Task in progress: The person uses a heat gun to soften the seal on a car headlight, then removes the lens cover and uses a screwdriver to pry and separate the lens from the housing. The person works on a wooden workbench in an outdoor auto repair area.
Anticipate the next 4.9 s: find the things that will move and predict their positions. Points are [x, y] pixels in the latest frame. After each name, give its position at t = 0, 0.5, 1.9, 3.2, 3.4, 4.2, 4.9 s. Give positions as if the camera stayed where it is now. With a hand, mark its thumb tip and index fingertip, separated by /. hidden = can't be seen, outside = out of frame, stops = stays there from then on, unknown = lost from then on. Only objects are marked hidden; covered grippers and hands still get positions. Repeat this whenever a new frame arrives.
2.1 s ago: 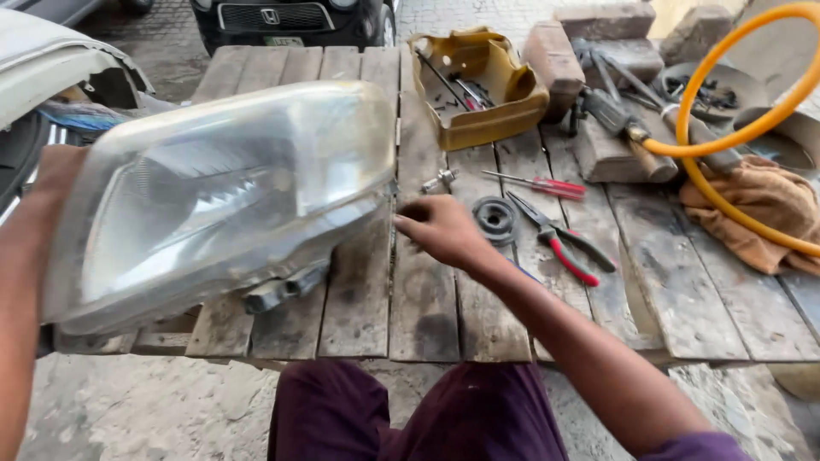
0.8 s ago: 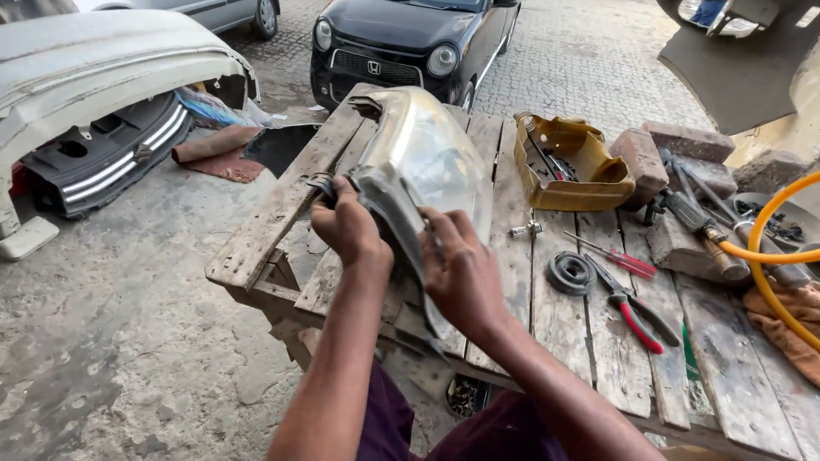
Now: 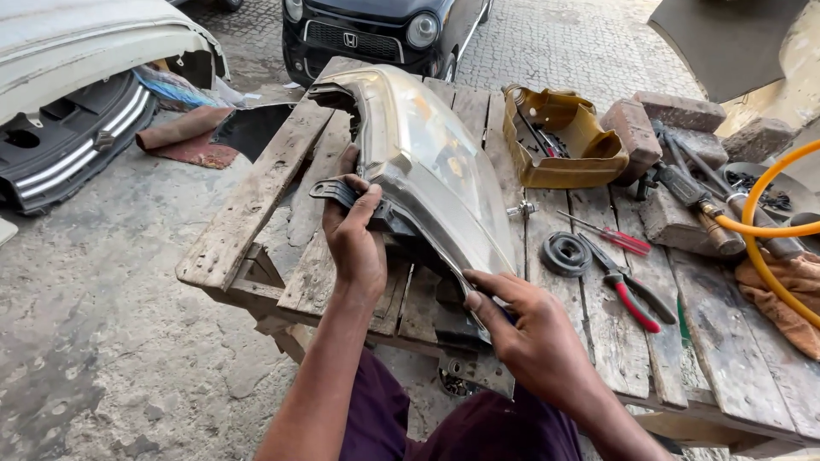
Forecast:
car headlight assembly: [420, 199] [428, 197] [418, 185] [405, 194] [403, 194] [419, 206] [393, 181]
blue-handled screwdriver: [484, 297] [478, 277] hidden [427, 311] [416, 309] [544, 332] [532, 253]
left hand: [375, 192]/[364, 186] [379, 193]/[362, 202] [373, 193]/[359, 168] [368, 196]/[355, 172] [370, 197]/[351, 195] [367, 201]/[346, 192] [445, 238]/[359, 244]
right hand: [467, 302]/[464, 271] [472, 283]/[466, 275] [467, 303]/[464, 271] [408, 315]/[430, 268] [396, 316]/[421, 267] [540, 355]/[523, 306] [526, 278]/[503, 234]

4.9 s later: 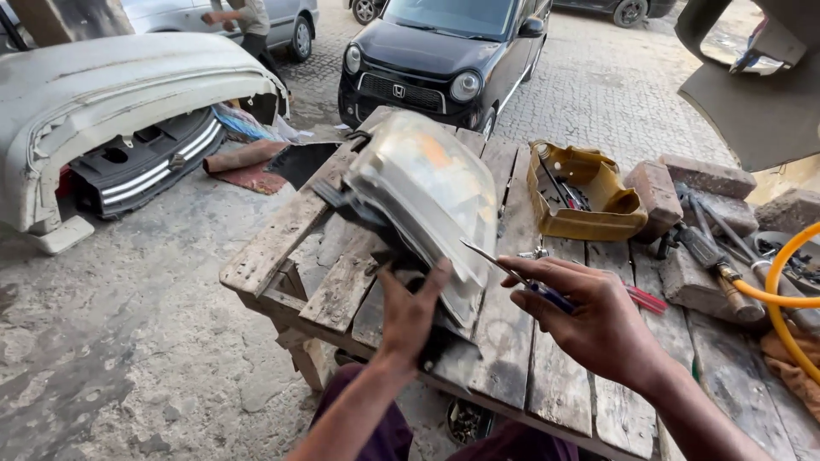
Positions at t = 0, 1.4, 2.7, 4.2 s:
car headlight assembly: [413, 211] [386, 194] [376, 203] [383, 208]
blue-handled screwdriver: [519, 278] [469, 304] [437, 346] [448, 335]
left hand: [450, 261]/[380, 263] [380, 209]/[358, 225] [359, 226]/[333, 233] [384, 242]/[341, 250]
right hand: [515, 302]/[497, 261] [473, 321]/[445, 298] [430, 361]/[419, 331] [441, 354]/[430, 321]

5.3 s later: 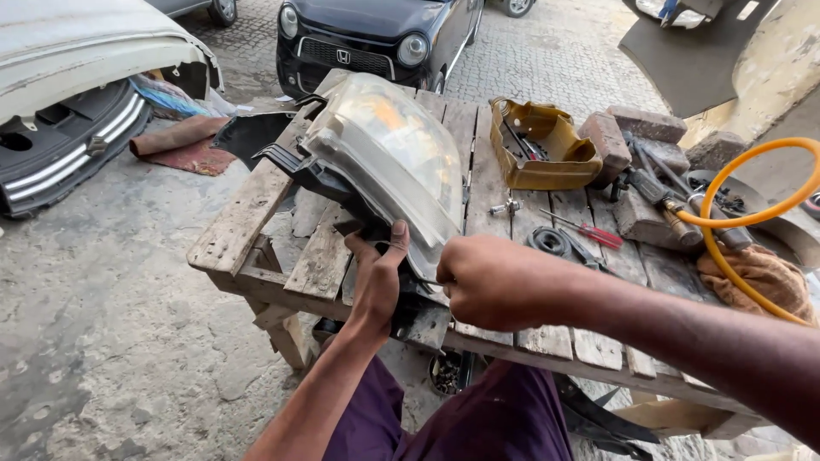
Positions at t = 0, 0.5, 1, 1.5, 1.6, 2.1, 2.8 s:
left hand: [398, 222]/[355, 234] [411, 213]/[363, 229] [406, 208]/[365, 221] [405, 210]/[370, 221] [405, 212]/[358, 226] [401, 215]/[360, 227] [396, 219]/[343, 233]
right hand: [461, 292]/[455, 309] [454, 277]/[465, 298] [465, 304]/[442, 269] [458, 289]/[435, 271] [463, 286]/[435, 271] [448, 291]/[438, 281] [446, 307]/[430, 289]

